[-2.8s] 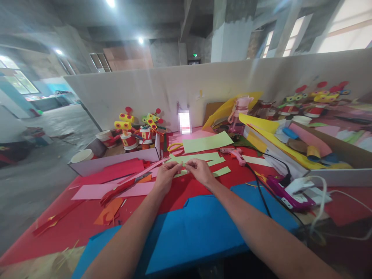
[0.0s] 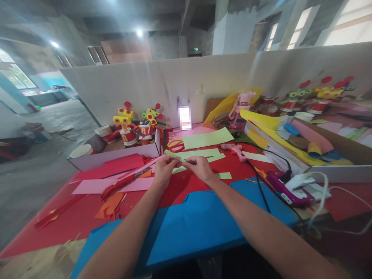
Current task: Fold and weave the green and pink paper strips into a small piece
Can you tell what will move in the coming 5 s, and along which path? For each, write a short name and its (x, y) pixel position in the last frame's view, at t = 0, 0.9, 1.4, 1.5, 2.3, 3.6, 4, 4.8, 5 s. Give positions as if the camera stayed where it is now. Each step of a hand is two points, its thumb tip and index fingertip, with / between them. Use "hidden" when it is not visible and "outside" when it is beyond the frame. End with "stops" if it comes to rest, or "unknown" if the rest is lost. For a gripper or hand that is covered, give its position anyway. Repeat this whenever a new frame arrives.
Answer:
long narrow light-green paper strip: (185, 161) (185, 165) (186, 161) (184, 162) (184, 161) (181, 160) (181, 161) (173, 155) (172, 155)
left hand: (182, 158)/(179, 162) (174, 156)/(170, 161) (184, 160)/(180, 166) (181, 159)/(178, 166) (177, 156)/(174, 163) (182, 160)/(179, 165) (180, 158)/(176, 165) (174, 156)/(172, 158) (174, 155)/(171, 158)

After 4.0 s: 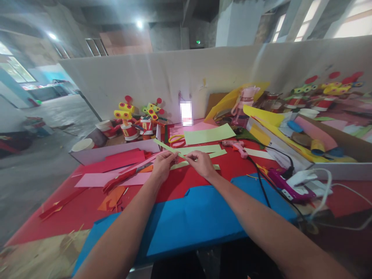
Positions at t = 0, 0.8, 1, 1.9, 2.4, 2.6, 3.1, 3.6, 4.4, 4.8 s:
long narrow light-green paper strip: (182, 156) (174, 150) (173, 150) (160, 148) (155, 147) (154, 147) (156, 147) (155, 148) (156, 147) (152, 145)
left hand: (181, 153)/(178, 160) (175, 150)/(173, 153) (175, 150)/(172, 153) (169, 148)/(168, 150) (165, 147)/(164, 149) (165, 147)/(164, 149) (166, 148)/(166, 150) (167, 147)/(165, 151) (186, 154)/(185, 159) (184, 154)/(183, 159)
right hand: (185, 157)/(185, 160) (186, 158)/(183, 157) (186, 157)/(184, 159) (188, 153)/(189, 151) (189, 151)/(190, 152) (188, 153)/(190, 152) (192, 151)/(193, 153) (192, 149)/(195, 155) (186, 152)/(192, 156) (184, 155)/(191, 157)

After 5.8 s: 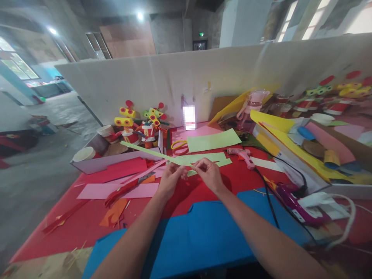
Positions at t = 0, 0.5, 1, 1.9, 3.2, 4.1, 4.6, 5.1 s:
long narrow light-green paper strip: (160, 156) (156, 160) (156, 158) (163, 163) (164, 158) (168, 150) stops
right hand: (192, 167)/(197, 170) (189, 168)/(194, 170) (195, 163)/(197, 165) (193, 169)/(191, 172) (187, 173)/(186, 178) (187, 172)/(187, 175) (187, 170)/(188, 180) (186, 172)/(190, 181)

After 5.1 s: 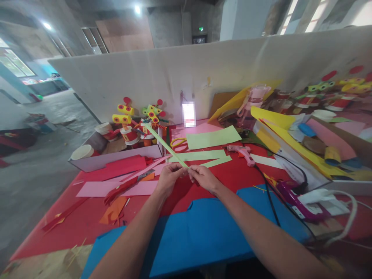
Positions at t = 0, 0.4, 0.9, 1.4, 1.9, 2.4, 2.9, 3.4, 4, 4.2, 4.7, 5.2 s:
long narrow light-green paper strip: (170, 149) (165, 148) (162, 150) (156, 153) (149, 158) (151, 158) (151, 160) (152, 159) (153, 159) (153, 159) (155, 161) (154, 163)
left hand: (188, 168)/(186, 171) (186, 165)/(182, 170) (183, 164)/(179, 169) (173, 160)/(169, 166) (175, 160)/(173, 162) (176, 159)/(173, 161) (179, 162)/(177, 162) (180, 162)/(178, 163) (184, 164)/(184, 167) (184, 164)/(183, 168) (187, 165)/(184, 172) (184, 163)/(183, 169)
right hand: (186, 169)/(190, 178) (185, 169)/(185, 175) (186, 169)/(186, 176) (187, 171)/(188, 179) (193, 160)/(192, 166) (189, 164)/(192, 164) (192, 163)/(195, 167) (191, 163)/(198, 164) (189, 169)/(187, 170) (188, 169)/(187, 170) (188, 166)/(189, 166) (190, 164)/(191, 164)

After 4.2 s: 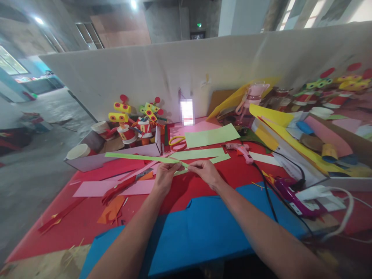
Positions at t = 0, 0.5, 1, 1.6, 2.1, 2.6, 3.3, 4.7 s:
long narrow light-green paper strip: (151, 158) (153, 160) (152, 162) (153, 161) (149, 159) (154, 156) (158, 159) (188, 153)
left hand: (183, 163)/(181, 167) (186, 164)/(183, 170) (183, 162)/(181, 168) (182, 161)/(180, 167) (177, 160)/(175, 164) (187, 167)/(185, 169) (177, 164)/(178, 164) (191, 168)/(188, 175)
right hand: (187, 167)/(186, 168) (186, 165)/(187, 165) (188, 162)/(190, 163) (191, 162)/(189, 161) (196, 158)/(195, 158) (187, 168)/(184, 171) (194, 161)/(193, 164) (187, 166)/(184, 164)

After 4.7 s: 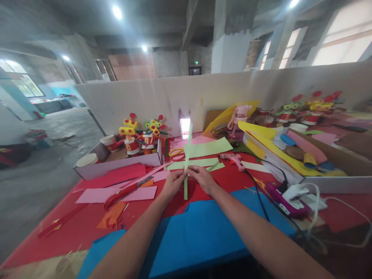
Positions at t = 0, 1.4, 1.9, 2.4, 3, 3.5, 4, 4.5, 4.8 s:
long narrow light-green paper strip: (187, 159) (190, 164) (184, 171) stops
right hand: (186, 170)/(184, 170) (186, 169)/(185, 175) (185, 176)/(188, 182) (187, 177)/(190, 183) (188, 176)/(191, 183) (189, 177)/(191, 183) (188, 177)/(191, 184) (189, 174)/(188, 181) (188, 174)/(187, 181)

